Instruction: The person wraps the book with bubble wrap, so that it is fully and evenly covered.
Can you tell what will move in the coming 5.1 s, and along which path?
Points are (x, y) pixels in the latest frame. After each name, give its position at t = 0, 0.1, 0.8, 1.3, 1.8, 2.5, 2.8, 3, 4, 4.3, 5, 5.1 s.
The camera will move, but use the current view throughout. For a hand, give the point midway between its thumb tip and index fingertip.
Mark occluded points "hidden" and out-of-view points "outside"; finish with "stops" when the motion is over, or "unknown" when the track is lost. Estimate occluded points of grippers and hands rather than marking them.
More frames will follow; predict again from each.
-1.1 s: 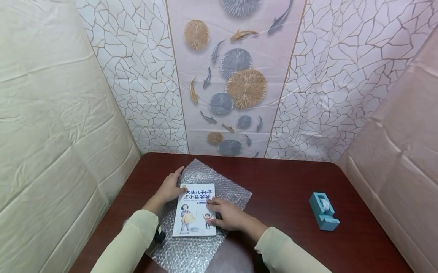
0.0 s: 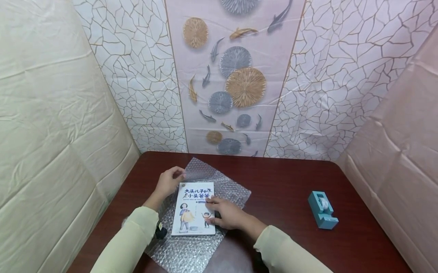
left hand: (190, 173) (191, 174) (195, 179) (197, 187) (196, 194) (199, 197) (200, 201) (202, 200) stops

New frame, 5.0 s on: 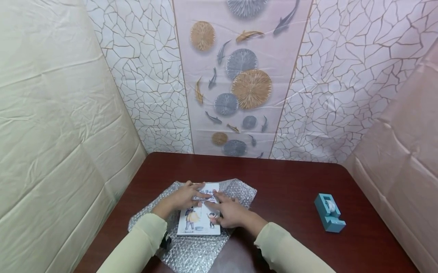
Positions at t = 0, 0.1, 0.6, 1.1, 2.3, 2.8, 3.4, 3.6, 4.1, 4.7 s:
left hand: (211, 199) (211, 200) (210, 199) (210, 202) (200, 229) (190, 256) (184, 263) (183, 263) (184, 263) (186, 257)

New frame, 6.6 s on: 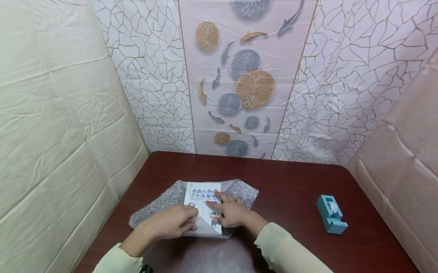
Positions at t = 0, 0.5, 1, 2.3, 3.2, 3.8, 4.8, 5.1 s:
left hand: (198, 223) (199, 215) (203, 208) (205, 208) (206, 205) stops

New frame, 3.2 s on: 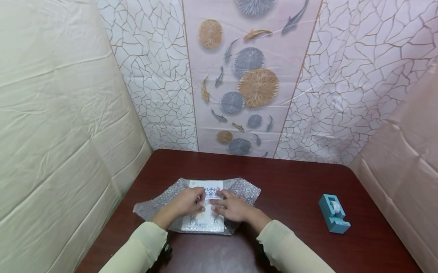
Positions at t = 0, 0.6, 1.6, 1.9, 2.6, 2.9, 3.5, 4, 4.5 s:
left hand: (208, 203) (207, 201) (207, 203) (206, 202) (206, 202) (205, 207) (198, 213) (193, 216) (191, 214)

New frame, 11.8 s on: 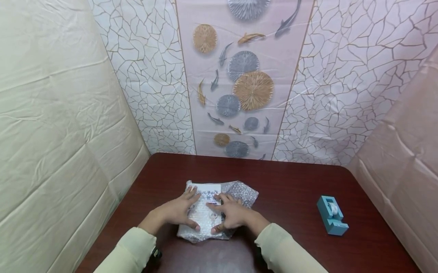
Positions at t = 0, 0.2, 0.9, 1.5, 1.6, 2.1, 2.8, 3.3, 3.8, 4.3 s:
left hand: (205, 208) (206, 205) (212, 210) (214, 211) (214, 210) (220, 208) (224, 206) stops
right hand: (213, 214) (213, 215) (213, 214) (214, 214) (214, 214) (216, 213) (219, 213) (221, 213) (230, 204) (256, 191)

